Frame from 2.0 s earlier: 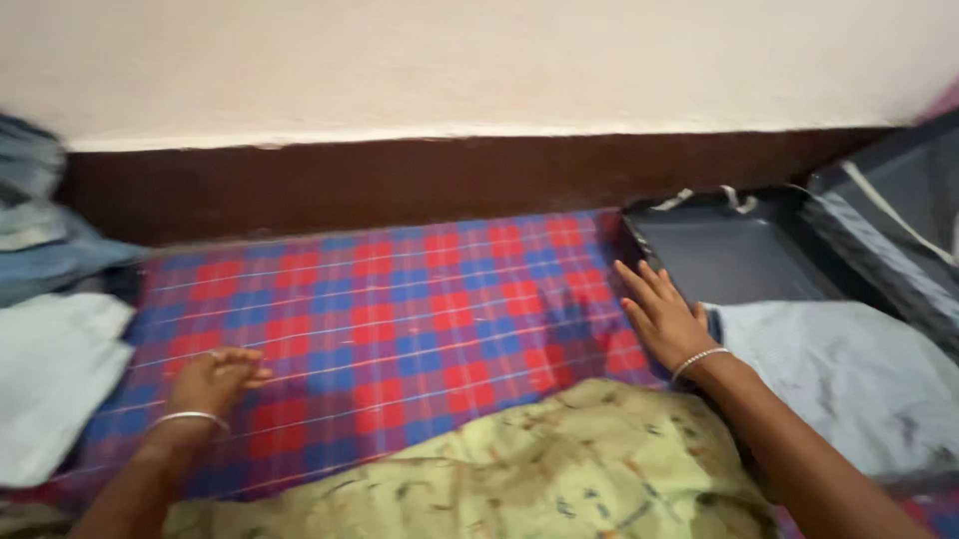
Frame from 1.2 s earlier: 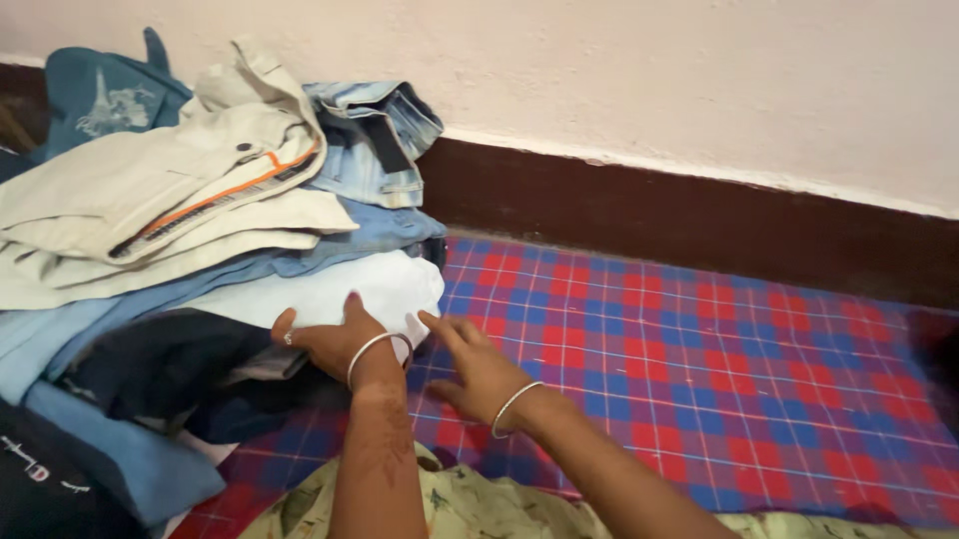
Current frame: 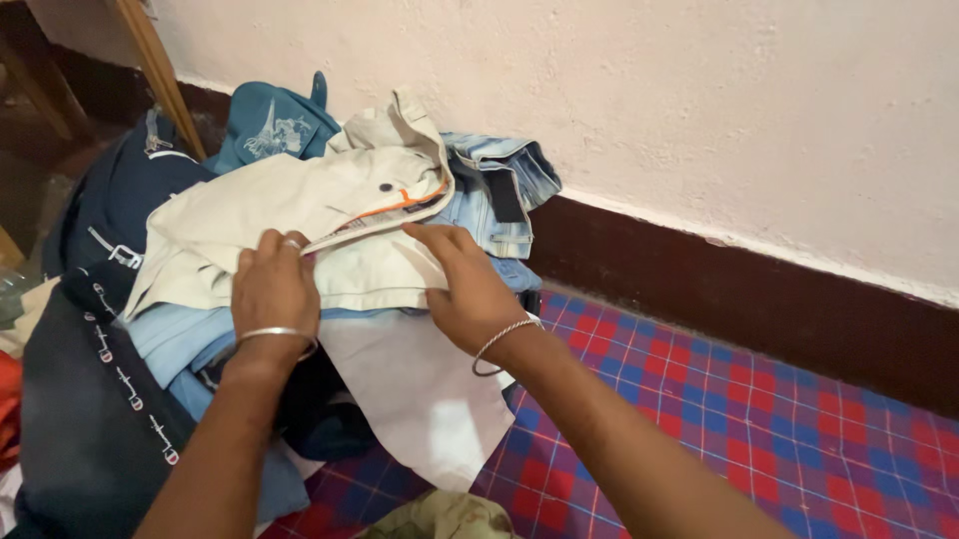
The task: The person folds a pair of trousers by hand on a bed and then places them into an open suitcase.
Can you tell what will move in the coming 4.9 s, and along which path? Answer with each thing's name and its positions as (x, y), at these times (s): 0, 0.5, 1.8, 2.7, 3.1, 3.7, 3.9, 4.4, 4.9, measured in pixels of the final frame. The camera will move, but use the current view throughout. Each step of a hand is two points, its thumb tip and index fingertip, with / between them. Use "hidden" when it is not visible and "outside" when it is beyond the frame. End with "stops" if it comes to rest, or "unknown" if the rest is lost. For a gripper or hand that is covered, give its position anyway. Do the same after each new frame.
cream trousers: (307, 225) (317, 268) outside outside outside outside outside outside (763, 528)
left hand: (310, 261)/(303, 248) (665, 378)/(620, 322) outside outside outside (893, 477)/(883, 455) (864, 494)/(851, 466) outside/(814, 536) (704, 399)/(726, 406)
right hand: (435, 293)/(406, 225) (597, 338)/(575, 307) outside unknown

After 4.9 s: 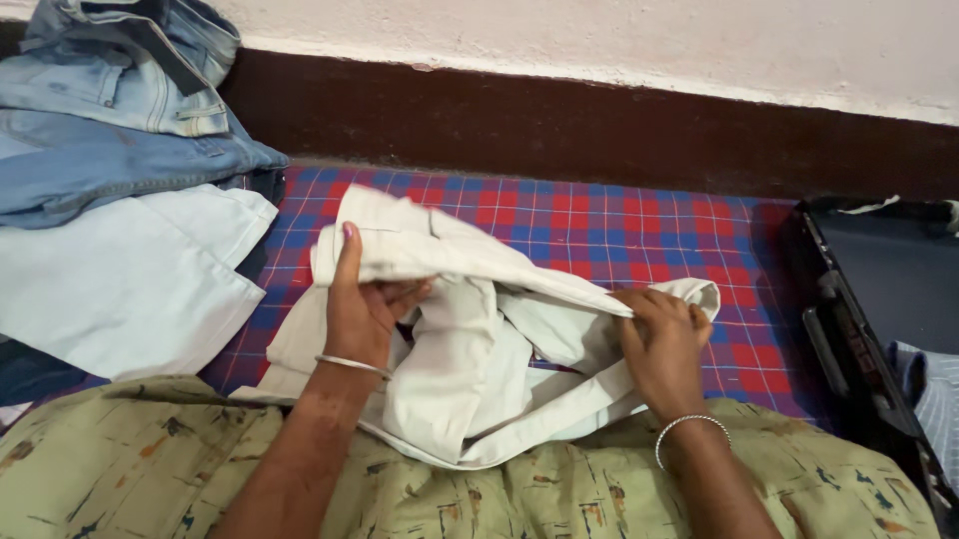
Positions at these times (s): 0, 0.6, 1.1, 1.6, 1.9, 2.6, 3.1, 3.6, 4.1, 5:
cream trousers: (472, 329) (468, 335) (459, 324) (458, 324) (460, 322) (457, 315) (461, 314) (504, 291) (537, 235) (395, 255)
left hand: (359, 229)/(408, 235) (462, 332)/(482, 299) (398, 243)/(430, 260) (506, 361)/(463, 351) (489, 356)/(471, 340) (493, 328)/(467, 355) (492, 320)/(488, 366) (491, 156)/(514, 191) (552, 6)/(576, 78) (245, 165)/(235, 152)
right hand: (621, 319)/(613, 300) (553, 367)/(544, 347) (631, 325)/(635, 306) (586, 344)/(586, 329) (593, 341)/(592, 328) (552, 376)/(551, 355) (553, 370)/(554, 351) (608, 358)/(586, 333) (519, 312)/(551, 281) (567, 355)/(549, 309)

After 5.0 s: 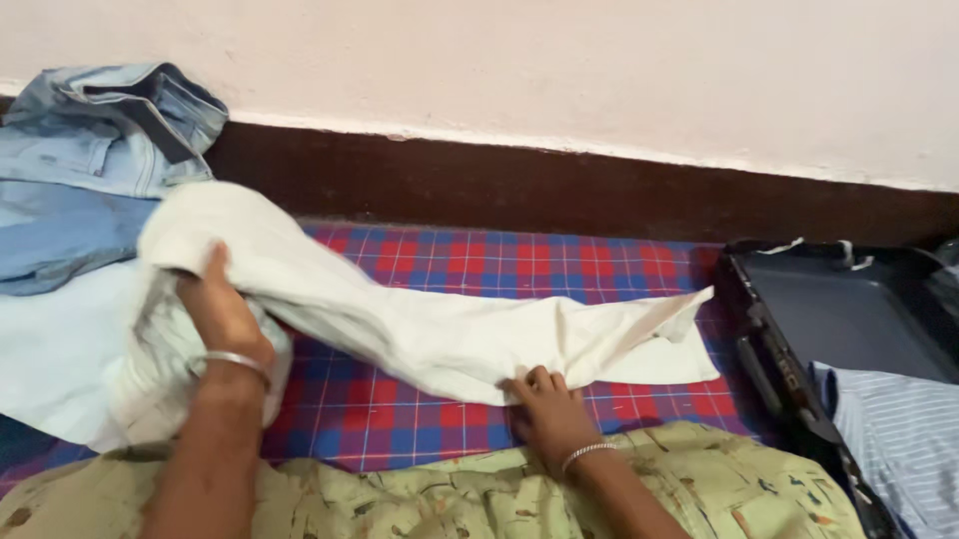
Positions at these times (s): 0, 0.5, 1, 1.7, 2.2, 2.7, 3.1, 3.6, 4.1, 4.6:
cream trousers: (360, 322) (351, 323) (351, 312) (344, 333) (355, 339) (363, 341) (367, 345) (355, 339) (364, 344) (367, 349)
left hand: (215, 246)/(204, 232) (378, 320)/(389, 370) (309, 297)/(223, 279) (403, 353)/(386, 349) (401, 364)/(384, 358) (419, 388)/(397, 389) (426, 397)/(399, 392) (364, 376)/(341, 342) (359, 377)/(347, 359) (363, 375)/(348, 360)
right hand: (525, 407)/(506, 364) (526, 400)/(527, 365) (522, 384)/(533, 378) (590, 386)/(593, 373) (591, 400)/(586, 388) (597, 431)/(595, 402) (603, 385)/(648, 370) (672, 364)/(696, 363) (660, 380)/(686, 358) (669, 392)/(703, 369)

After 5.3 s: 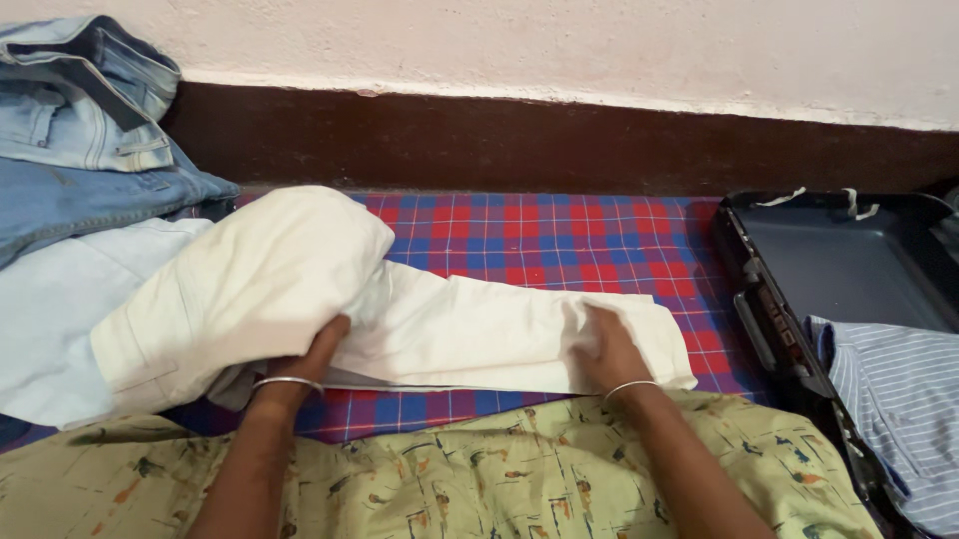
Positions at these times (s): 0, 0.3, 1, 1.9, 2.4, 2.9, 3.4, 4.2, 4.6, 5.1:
cream trousers: (352, 307) (358, 305) (347, 307) (330, 321) (334, 323) (330, 328) (325, 331) (332, 337) (339, 321) (351, 307)
left hand: (342, 314)/(325, 295) (392, 315)/(390, 306) (356, 302)/(325, 289) (418, 356)/(367, 299) (444, 363)/(420, 314) (420, 340)/(373, 303) (423, 346)/(386, 303) (428, 343)/(368, 307) (435, 356)/(387, 307) (397, 322)/(360, 297)
right hand: (576, 348)/(584, 303) (552, 355)/(563, 317) (544, 342)/(552, 307) (534, 339)/(544, 300) (606, 329)/(657, 304) (635, 307)/(646, 298) (619, 320)/(637, 303) (621, 310)/(641, 286) (630, 303)/(647, 301) (520, 370)/(551, 307)

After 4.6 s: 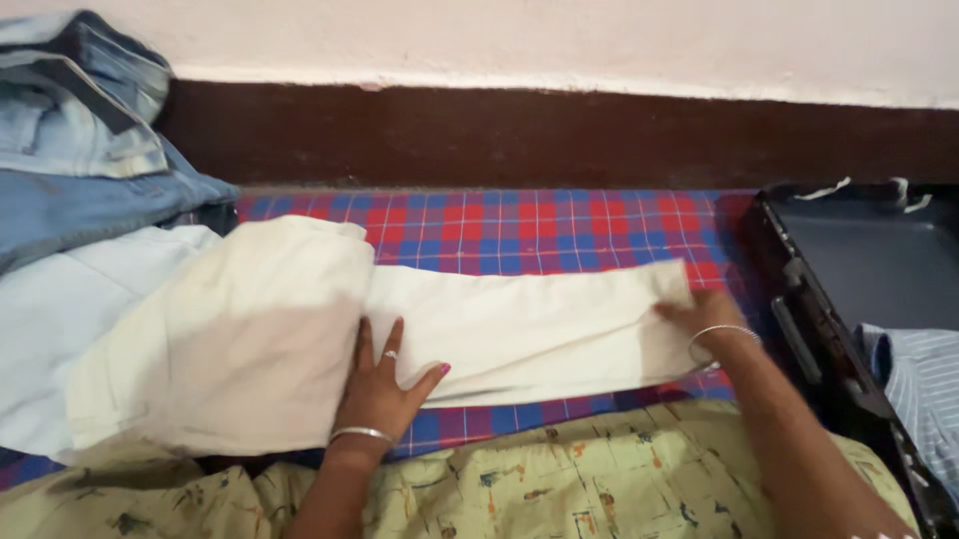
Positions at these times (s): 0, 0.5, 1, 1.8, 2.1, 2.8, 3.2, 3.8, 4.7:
cream trousers: (345, 329) (356, 317) (323, 281) (317, 270) (351, 250) (421, 317) (417, 314) (418, 295) (255, 266)
left hand: (446, 370)/(395, 316) (405, 334)/(366, 305) (102, 219)/(155, 234) (202, 313)/(226, 266) (234, 294)/(238, 243) (370, 386)/(344, 324) (273, 348)/(260, 308) (323, 373)/(302, 307) outside
right hand: (657, 309)/(675, 306) (538, 384)/(571, 315) (507, 414)/(506, 342) (583, 358)/(554, 306) (727, 254)/(709, 196) (537, 404)/(518, 329) (434, 362)/(436, 320) (443, 395)/(431, 346) (446, 431)/(437, 373)

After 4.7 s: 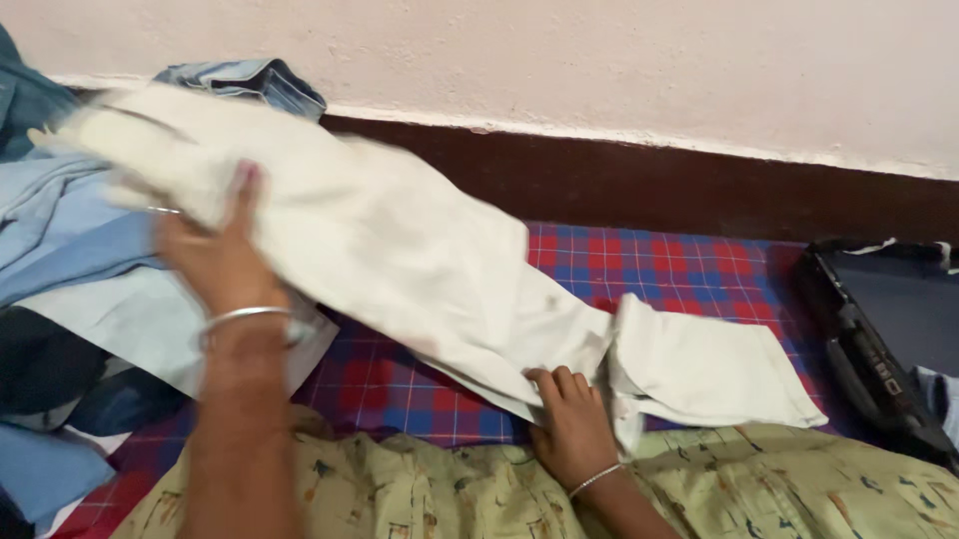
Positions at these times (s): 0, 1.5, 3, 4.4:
cream trousers: (412, 269) (378, 320) (420, 334) (423, 335)
left hand: (254, 172)/(189, 160) (463, 404)/(444, 340) (472, 379)/(440, 333) (500, 372)/(475, 325)
right hand: (537, 431)/(533, 378) (770, 391)/(779, 355) (639, 380)/(648, 348) (708, 363)/(742, 339)

